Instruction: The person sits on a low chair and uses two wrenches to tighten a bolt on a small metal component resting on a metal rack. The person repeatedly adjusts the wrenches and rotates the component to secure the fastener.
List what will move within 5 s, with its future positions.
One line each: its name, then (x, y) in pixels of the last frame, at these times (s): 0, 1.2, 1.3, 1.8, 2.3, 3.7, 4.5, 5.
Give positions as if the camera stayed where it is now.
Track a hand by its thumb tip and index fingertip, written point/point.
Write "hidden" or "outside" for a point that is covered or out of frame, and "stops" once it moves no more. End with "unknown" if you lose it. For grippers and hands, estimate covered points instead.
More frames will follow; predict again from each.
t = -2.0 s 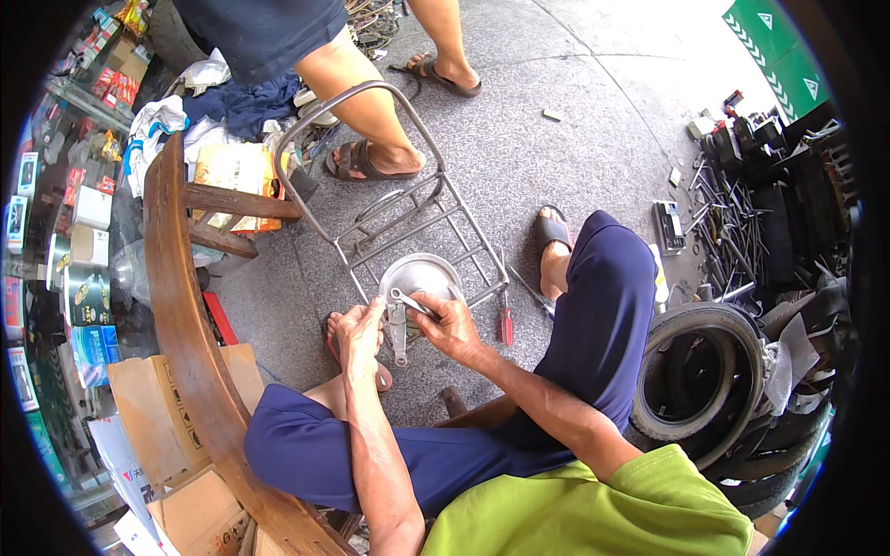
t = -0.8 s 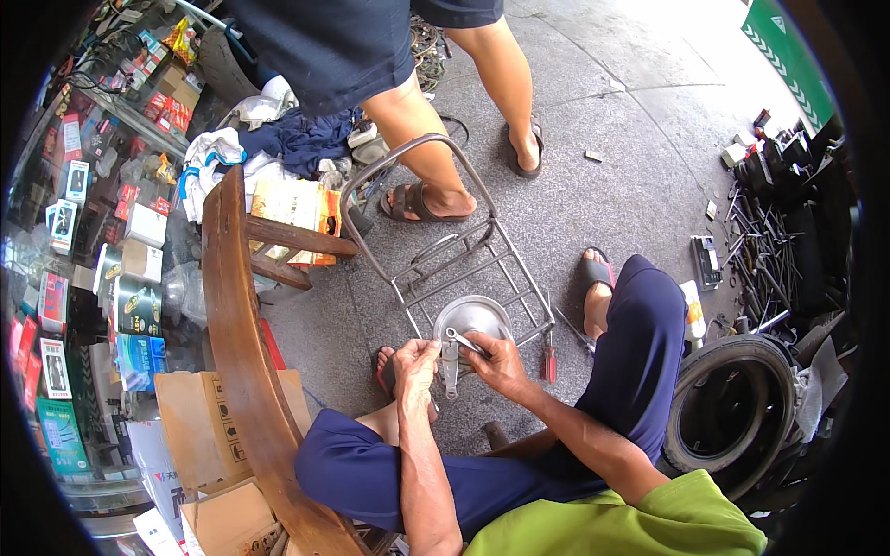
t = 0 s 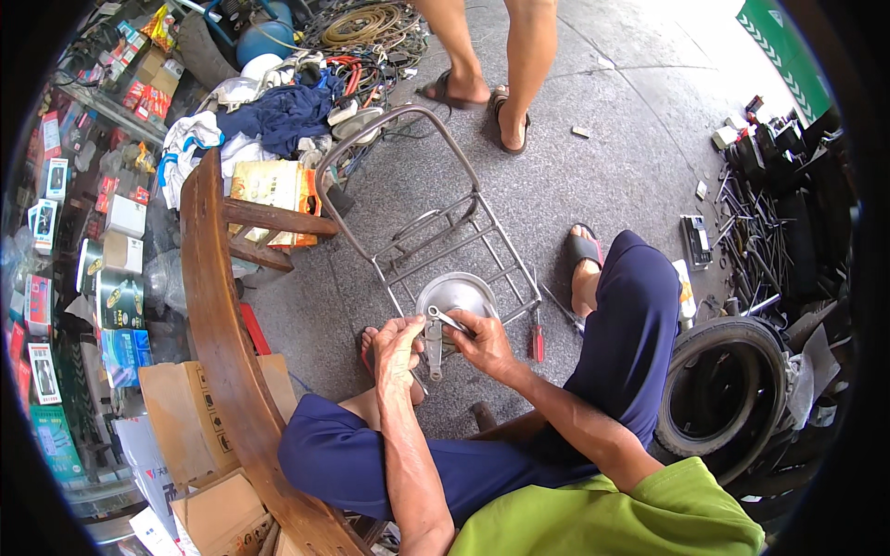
small silver combination wrench: (417, 361) (406, 383) (396, 391) (380, 329) (386, 307) (379, 321) (400, 331) (411, 331)
T-handle socket wrench: (451, 321) (487, 321) (487, 325) (467, 344) (463, 348) (471, 345) stops
left hand: (421, 320)/(418, 320) (384, 317)/(400, 319) (379, 312)/(400, 316) (359, 317)/(348, 285) (365, 307)/(359, 287) (314, 307)/(326, 294) (407, 328)/(403, 319) (412, 332)/(413, 321)
right hand: (447, 332)/(447, 318) (489, 314)/(482, 311) (486, 321)/(483, 314) (469, 353)/(465, 341) (461, 364)/(461, 347) (466, 348)/(465, 338) stops

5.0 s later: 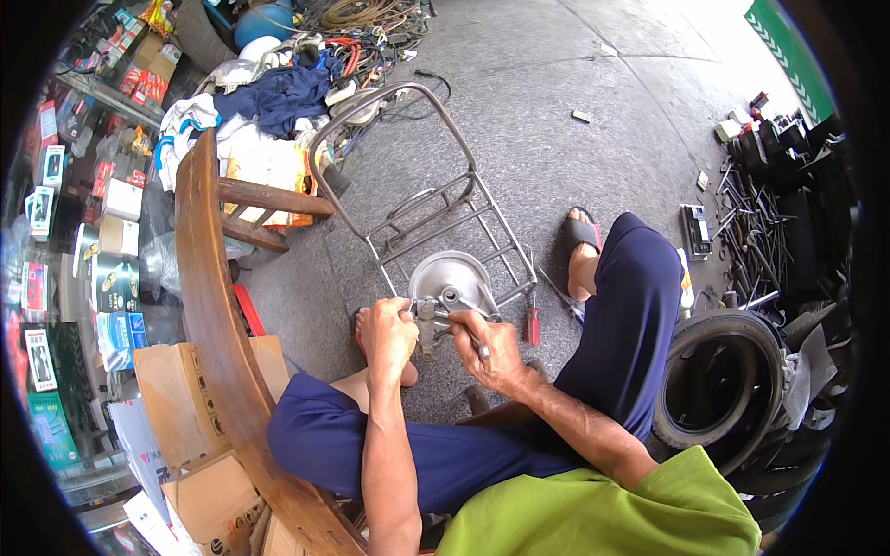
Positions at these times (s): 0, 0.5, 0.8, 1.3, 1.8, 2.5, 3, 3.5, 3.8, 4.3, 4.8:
small silver combination wrench: (405, 311) (409, 316) (410, 315) (409, 316) (412, 317) (412, 316) (410, 315) (411, 313) (410, 313) (410, 313) (384, 312)
T-handle socket wrench: (464, 327) (460, 330) (452, 343) (466, 328) (453, 341) (457, 341) (436, 341) (463, 288) (468, 269) (455, 263) (458, 263)
left hand: (405, 312)/(407, 301) (411, 316)/(406, 301) (413, 315)/(407, 301) (412, 314)/(409, 298) (412, 314)/(412, 298) (412, 316)/(410, 302) (412, 316)/(409, 302) (413, 318)/(408, 301) (412, 316)/(407, 300) (409, 316)/(407, 300) (385, 317)/(383, 306)
right hand: (456, 329)/(455, 319) (456, 335)/(454, 322) (446, 356)/(446, 340) (457, 332)/(460, 323) (440, 356)/(445, 339) (445, 353)/(447, 339) (428, 357)/(433, 339) (445, 273)/(448, 281) (460, 240)/(455, 261) (445, 241)/(445, 261) (451, 240)/(449, 262)

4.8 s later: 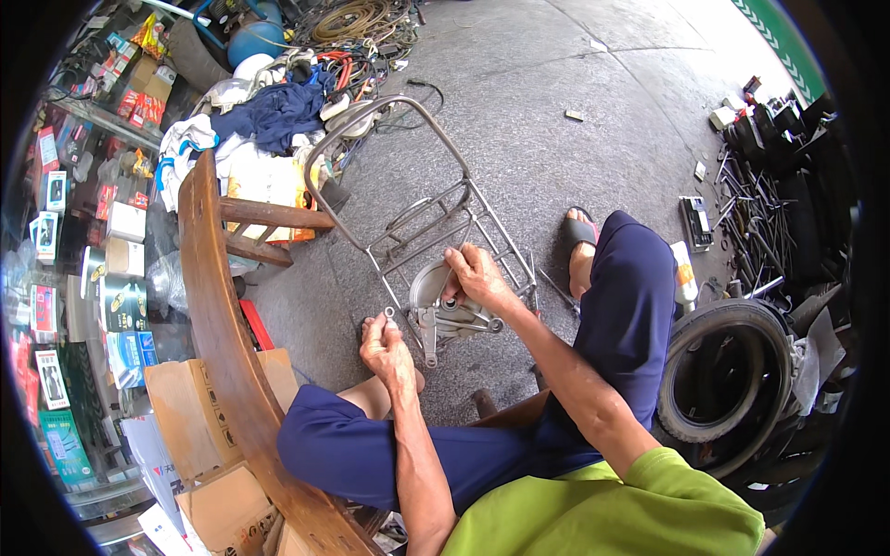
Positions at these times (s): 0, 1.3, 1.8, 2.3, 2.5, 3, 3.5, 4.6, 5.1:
small silver combination wrench: (388, 321) (409, 317) (409, 318) (409, 318) (409, 319) (408, 318) (403, 322) (393, 323) (393, 325)
T-handle socket wrench: (458, 270) (462, 340) (471, 325) (459, 357) (457, 355) (457, 335) (474, 320) (476, 331) (471, 318)
left hand: (389, 326)/(387, 316) (407, 321)/(406, 311) (406, 324)/(405, 313) (406, 320)/(405, 311) (406, 324)/(405, 314) (415, 311)/(413, 313) (417, 305)/(416, 319) (403, 307)/(409, 320) (401, 312)/(408, 327)
right hand: (449, 248)/(449, 269) (454, 345)/(451, 329) (475, 296)/(472, 323) (440, 342)/(462, 369) (442, 339)/(463, 359) (454, 339)/(467, 347) (471, 309)/(473, 313) (468, 306)/(468, 323) (473, 315)/(465, 306)

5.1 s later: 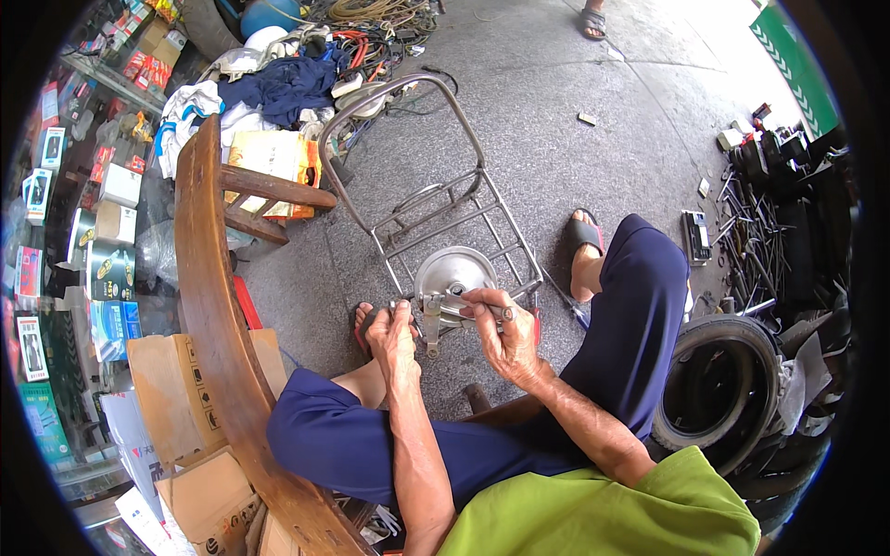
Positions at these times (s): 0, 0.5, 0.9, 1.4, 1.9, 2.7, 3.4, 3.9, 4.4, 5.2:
small silver combination wrench: (392, 311) (402, 309) (404, 307) (404, 307) (404, 307) (408, 305) (413, 308) (402, 307) (414, 309) (412, 313)
T-handle socket wrench: (478, 309) (467, 331) (482, 309) (462, 328) (459, 332) stops
left hand: (402, 299)/(408, 315) (412, 297)/(416, 304) (417, 298)/(419, 300) (416, 300)/(419, 302) (416, 299)/(420, 300) (406, 311)/(402, 298) (417, 317)/(413, 301) (396, 317)/(393, 300) (415, 321)/(412, 299) (414, 321)/(410, 305)
right hand: (481, 306)/(473, 296) (462, 346)/(458, 329) (481, 308)/(476, 303) (464, 349)/(457, 328) (457, 358)/(450, 334) stops

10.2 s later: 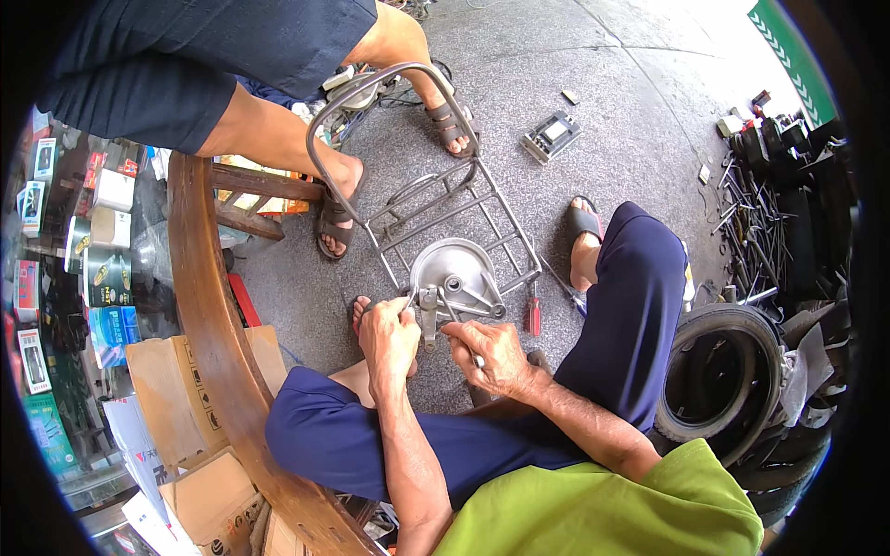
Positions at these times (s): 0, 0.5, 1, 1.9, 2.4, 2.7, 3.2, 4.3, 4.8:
T-handle socket wrench: (459, 327) (465, 313) (454, 329) (463, 308) (456, 323) (457, 330) (455, 334) (451, 326) (464, 256)
right hand: (460, 345)/(447, 330) (460, 326)/(450, 312) (449, 346)/(445, 329) (459, 309)/(459, 301) (454, 344)/(449, 325) (460, 355)/(452, 335) (457, 358)/(449, 338) (452, 351)/(443, 325) (456, 238)/(461, 255)

